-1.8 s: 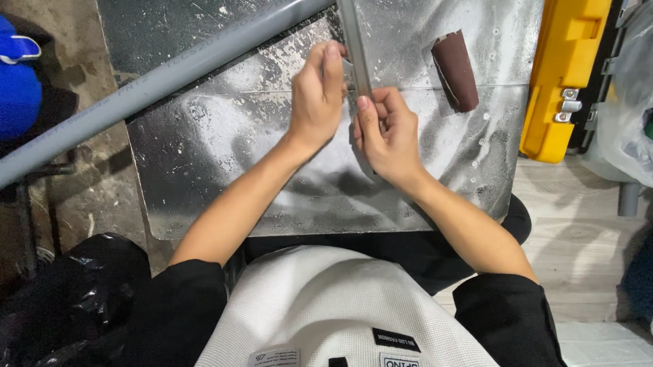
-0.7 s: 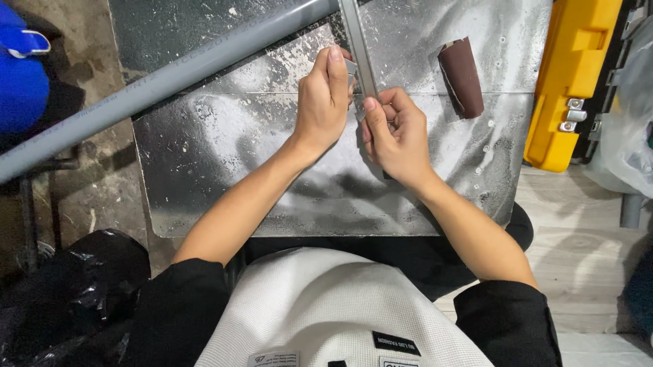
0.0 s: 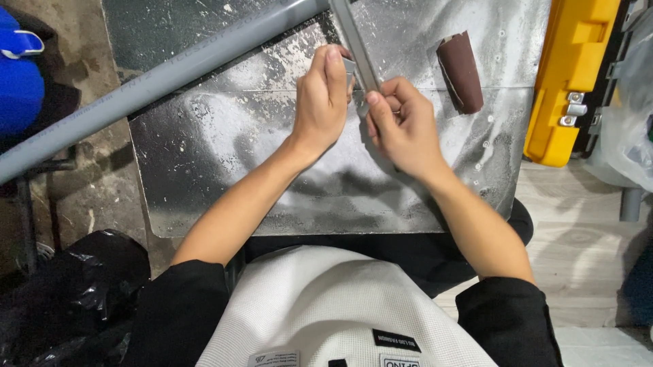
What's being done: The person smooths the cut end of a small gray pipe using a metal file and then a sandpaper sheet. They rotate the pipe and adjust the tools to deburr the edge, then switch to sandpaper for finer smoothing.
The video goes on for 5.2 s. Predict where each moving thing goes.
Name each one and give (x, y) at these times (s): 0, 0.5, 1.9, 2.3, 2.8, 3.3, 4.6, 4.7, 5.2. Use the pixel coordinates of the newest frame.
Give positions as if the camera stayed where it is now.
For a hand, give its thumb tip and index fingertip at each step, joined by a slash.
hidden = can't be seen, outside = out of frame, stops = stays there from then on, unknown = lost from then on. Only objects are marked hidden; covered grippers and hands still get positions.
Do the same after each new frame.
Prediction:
short gray pipe piece: (346, 74) (353, 79) (360, 81) (355, 80) (351, 82) (353, 84) (413, 118) (414, 118) (420, 130)
metal file with black handle: (366, 71) (369, 71) (377, 68) (370, 71) (364, 71) (455, 33) (437, 96) stops
left hand: (336, 58)/(353, 64) (346, 63)/(356, 67) (358, 64)/(379, 74) (341, 56)/(366, 87) (337, 56)/(365, 92) (336, 65)/(368, 81) (409, 115)/(438, 95) (411, 116)/(439, 95) (414, 135)/(437, 108)
right hand: (370, 96)/(374, 110) (372, 95)/(378, 111) (375, 96)/(368, 103) (367, 98)/(364, 110) (362, 100)/(359, 108) (443, 55)/(424, 68) (438, 141)/(456, 123) (425, 138)/(441, 120) (420, 141)/(427, 143)

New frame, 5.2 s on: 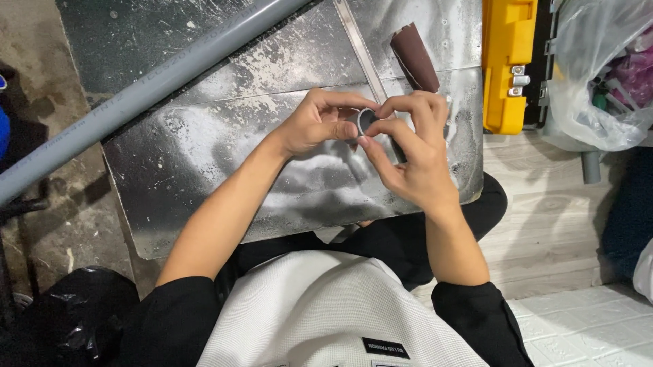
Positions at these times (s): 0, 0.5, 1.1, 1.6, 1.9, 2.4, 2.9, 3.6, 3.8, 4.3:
short gray pipe piece: (365, 124) (363, 120) (333, 96) (340, 107) (339, 110) (335, 109) (338, 112) (329, 113) (331, 117) (332, 127)
reddish-brown sandpaper sheet: (415, 58) (415, 58) (387, 90) (358, 123) (380, 124) (378, 116) (381, 134) (364, 121) (365, 129) (362, 135)
left hand: (360, 130)/(377, 104) (360, 115)/(381, 108) (326, 77)/(351, 83) (330, 100)/(349, 94) (328, 100)/(348, 97) (324, 97)/(342, 93) (329, 101)/(348, 96) (324, 100)/(345, 101) (327, 104)/(347, 104) (335, 113)/(345, 119)
right hand: (361, 133)/(368, 134) (437, 89)/(419, 92) (387, 95)/(389, 69) (359, 136)/(361, 114) (368, 120)/(374, 118) (374, 107)/(377, 112) (376, 122)/(375, 134) (354, 121)/(361, 107) (351, 128)/(352, 118) (347, 131)/(349, 128)

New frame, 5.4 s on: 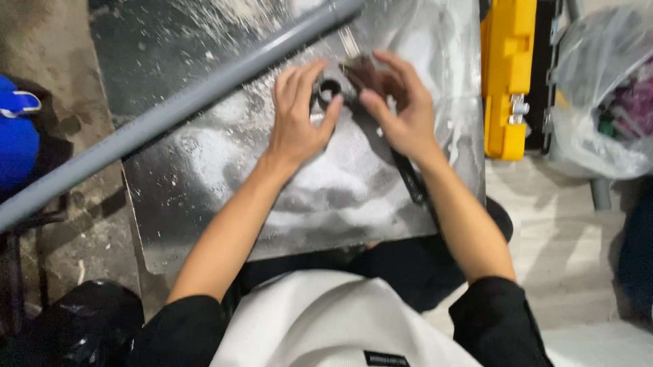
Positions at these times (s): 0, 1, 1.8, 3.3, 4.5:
reddish-brown sandpaper sheet: (371, 79) (360, 88) (372, 81) (358, 66) (368, 117)
left hand: (341, 98)/(327, 63) (333, 94)/(340, 87) (321, 88)/(330, 84) (347, 110)/(344, 88) (352, 120)/(351, 99)
right hand: (364, 93)/(374, 56) (381, 87)/(387, 61) (396, 79)/(403, 66) (379, 102)/(378, 85) (393, 105)/(385, 102)

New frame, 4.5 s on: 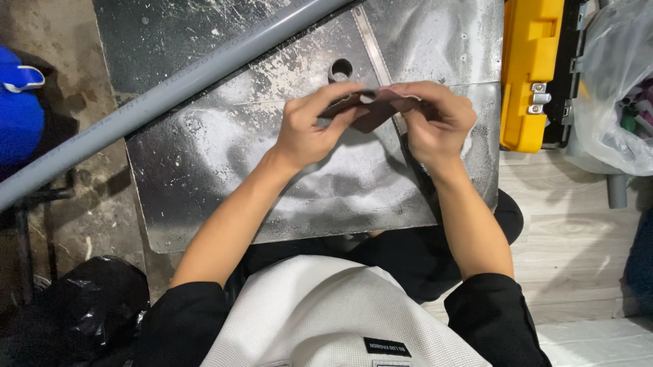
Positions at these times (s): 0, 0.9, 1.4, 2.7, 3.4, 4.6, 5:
short gray pipe piece: (340, 73) (340, 73) (340, 73) (340, 73) (340, 73) (342, 94) (344, 96)
reddish-brown sandpaper sheet: (377, 107) (371, 121) (371, 125) (367, 119) (394, 85) (401, 79) (413, 76)
left hand: (360, 110)/(360, 88) (352, 107)/(361, 95) (334, 99)/(360, 107) (362, 114)/(370, 111) (358, 110)/(327, 41) (323, 72)/(366, 76) (351, 108)/(359, 78)
right hand: (404, 95)/(396, 91) (389, 104)/(398, 96) (391, 108)/(388, 128) (365, 123)/(364, 100) (400, 84)/(405, 66) (398, 90)/(410, 68) (402, 89)/(437, 34)

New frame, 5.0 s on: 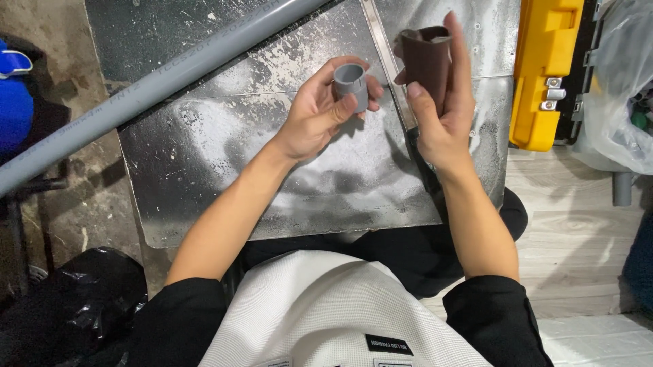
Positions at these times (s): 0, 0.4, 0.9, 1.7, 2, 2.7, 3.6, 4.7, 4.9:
short gray pipe piece: (350, 88) (344, 91) (351, 101) (350, 108) (352, 111) (348, 103) (356, 118) (328, 91) (326, 91)
reddish-brown sandpaper sheet: (425, 67) (413, 89) (372, 113) (388, 103) (390, 100) (385, 108) (405, 93) (411, 100) (399, 109)
left hand: (357, 101)/(367, 68) (331, 82)/(367, 81) (333, 83)/(377, 101) (335, 79)/(370, 112) (337, 79)/(368, 120) (330, 76)/(365, 114) (354, 90)/(364, 122) (334, 79)/(348, 80) (364, 108)/(352, 84)
right hand: (412, 82)/(453, 21) (404, 91)/(424, 58) (362, 129)/(380, 84) (380, 116)/(382, 87) (376, 111)/(380, 80) (374, 119)/(375, 90) (389, 109)/(413, 63) (387, 119)/(436, 85) (392, 125)/(416, 83)

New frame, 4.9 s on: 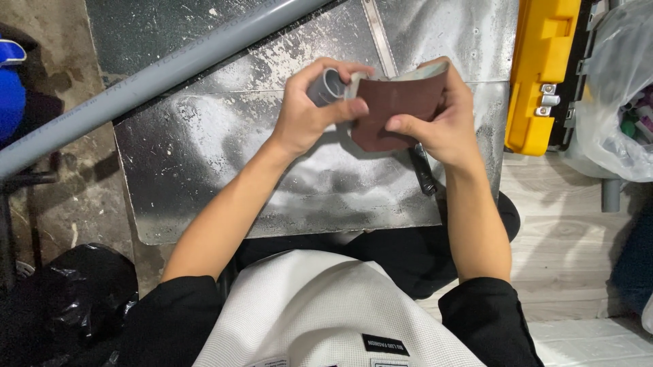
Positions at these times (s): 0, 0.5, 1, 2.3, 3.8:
short gray pipe piece: (325, 88) (316, 83) (319, 94) (324, 99) (308, 73)
reddish-brown sandpaper sheet: (398, 108) (392, 89) (398, 75) (380, 97) (397, 67)
left hand: (364, 106)/(352, 82) (364, 88)/(335, 77) (363, 95)/(337, 83) (368, 135)/(345, 84) (350, 84)/(324, 59)
right hand: (391, 124)/(415, 83) (402, 102)/(404, 58) (402, 83)/(415, 59) (382, 103)/(413, 41) (426, 72)/(461, 41)

